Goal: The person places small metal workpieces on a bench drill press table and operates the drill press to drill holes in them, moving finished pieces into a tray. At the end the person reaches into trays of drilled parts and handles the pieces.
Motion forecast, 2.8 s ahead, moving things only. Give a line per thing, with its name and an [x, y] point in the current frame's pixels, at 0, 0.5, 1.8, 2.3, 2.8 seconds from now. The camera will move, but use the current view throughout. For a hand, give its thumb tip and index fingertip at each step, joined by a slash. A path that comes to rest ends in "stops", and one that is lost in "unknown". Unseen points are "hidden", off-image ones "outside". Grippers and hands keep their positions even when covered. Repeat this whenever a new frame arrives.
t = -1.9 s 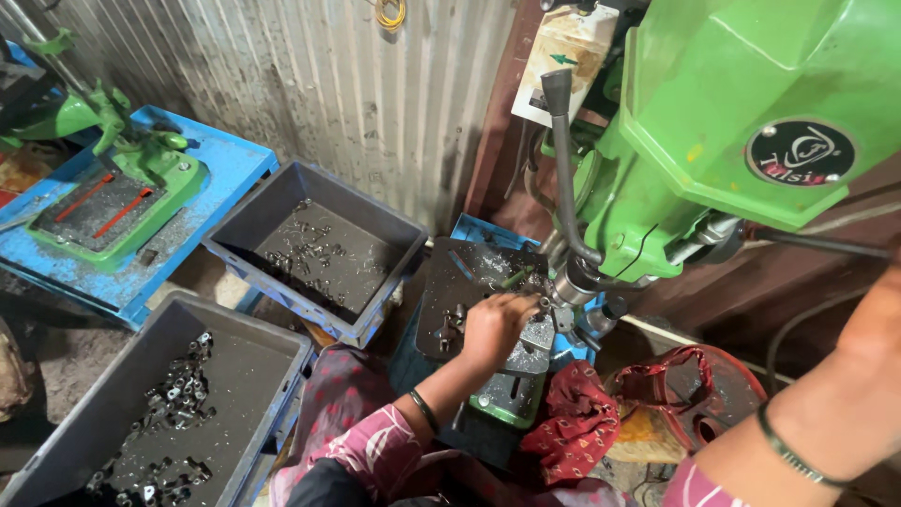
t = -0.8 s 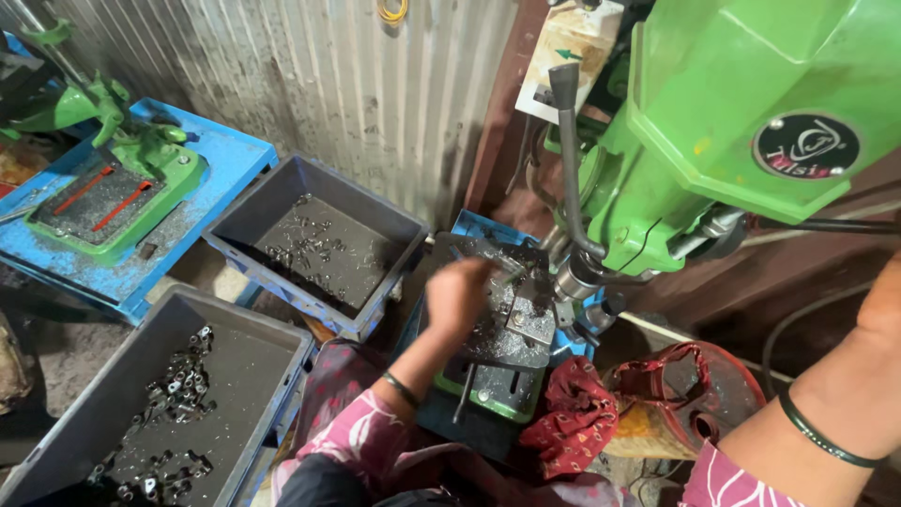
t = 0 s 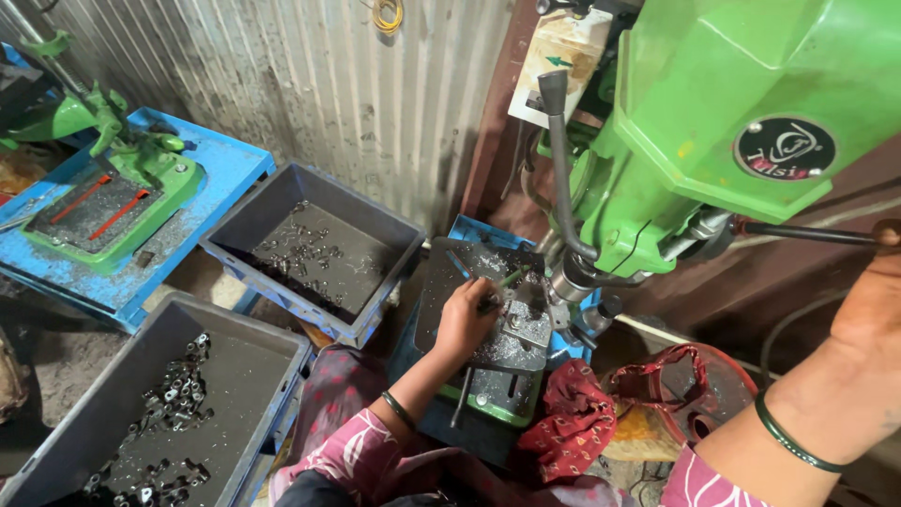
drill press feed lever: [831, 235] [830, 235] [791, 309] hidden hidden
small metal workpiece: [491, 300] [533, 302] [538, 303] [528, 296] [537, 305]
left hand: [501, 307]/[498, 289] [528, 313]/[522, 294] [530, 308]/[528, 298] [522, 304]/[515, 295] [533, 318]/[527, 306]
right hand: outside outside outside/[866, 400] unknown

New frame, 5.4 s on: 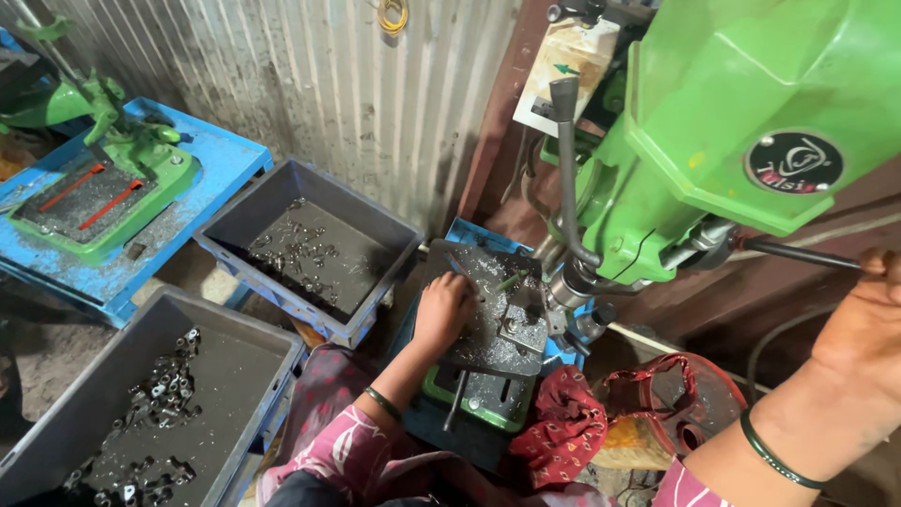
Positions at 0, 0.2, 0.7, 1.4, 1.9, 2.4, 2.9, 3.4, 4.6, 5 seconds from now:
drill press feed lever: [822, 259] [822, 259] [818, 260] [809, 279] [810, 285] [769, 330] [813, 289] hidden [774, 336] [777, 337]
small metal workpiece: hidden [484, 287] [527, 302] [530, 302] [536, 310] [530, 302] [529, 302] [529, 309] [526, 301] [527, 301]
left hand: [479, 293]/[474, 284] [497, 286]/[487, 279] [538, 315]/[526, 295] [525, 311]/[522, 297] [529, 322]/[522, 318] [526, 314]/[520, 309] [526, 307]/[515, 306] [521, 316]/[515, 306] [504, 312]/[505, 284] [506, 315]/[506, 294]
right hand: outside outside outside/[900, 321] outside/[876, 362] outside/[875, 374] [900, 460]/[821, 433] outside unknown

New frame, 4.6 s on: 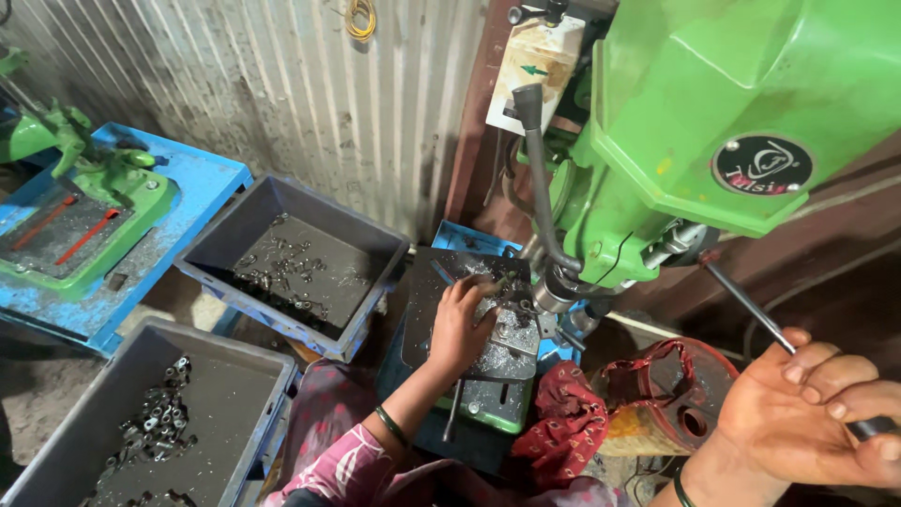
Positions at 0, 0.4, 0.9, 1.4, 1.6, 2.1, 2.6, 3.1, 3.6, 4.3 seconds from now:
drill press feed lever: [766, 321] [768, 321] [823, 215] [813, 223] [809, 226] [800, 224] [798, 229] [769, 290] [747, 318] [799, 226]
left hand: [497, 315]/[496, 287] [498, 318]/[497, 297] [508, 310]/[504, 299] [459, 340]/[455, 318] [462, 342]/[461, 325] [516, 315]/[517, 296] [519, 319]/[512, 286] [518, 317]/[510, 300] [516, 317]/[510, 301] [497, 301]/[490, 298]
right hand: [887, 444]/[811, 420] [895, 447]/[818, 420] outside unknown

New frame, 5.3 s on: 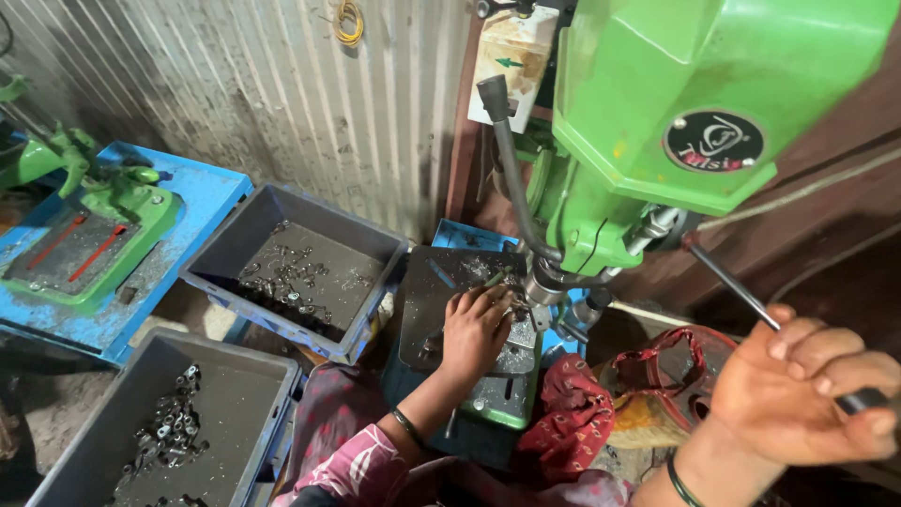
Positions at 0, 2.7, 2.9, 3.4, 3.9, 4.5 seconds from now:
drill press feed lever: [749, 300] [789, 213] [797, 215] [791, 223] [756, 297] [808, 190]
small metal workpiece: hidden [497, 302] [513, 301] [520, 305] stops
left hand: [509, 317]/[509, 295] [508, 312]/[501, 295] [523, 306]/[513, 290] [529, 315]/[517, 300] [527, 314]/[513, 299] [516, 293]/[505, 303]
right hand: [898, 408]/[813, 390] outside/[847, 259] outside/[856, 267] outside/[859, 289] [900, 420]/[823, 393] outside/[872, 221]

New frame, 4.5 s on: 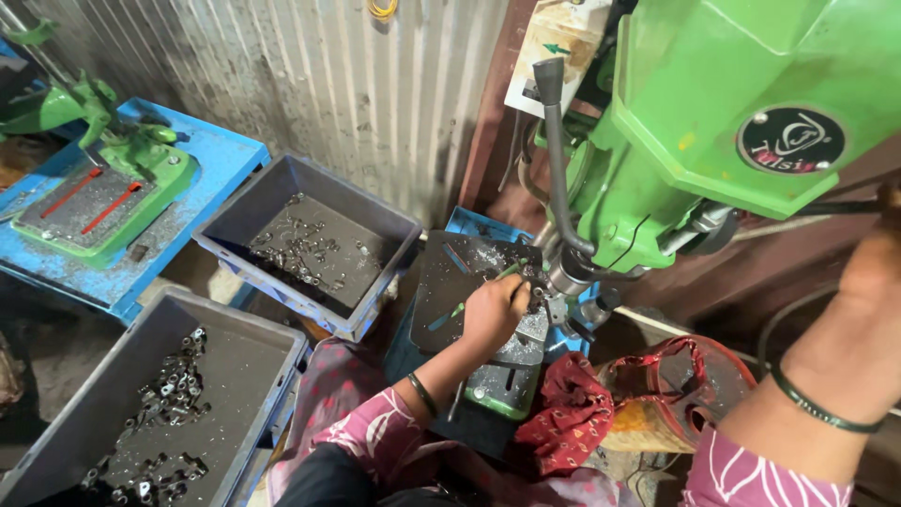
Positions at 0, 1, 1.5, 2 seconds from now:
drill press feed lever: [839, 208] [785, 310] [790, 295] hidden
small metal workpiece: [532, 293] [533, 293] [521, 283] [385, 249]
left hand: [527, 286]/[515, 295] [527, 299]/[525, 287] [514, 297]/[508, 276] [384, 269]/[363, 245]
right hand: outside outside/[841, 412] [900, 438]/[833, 406] unknown

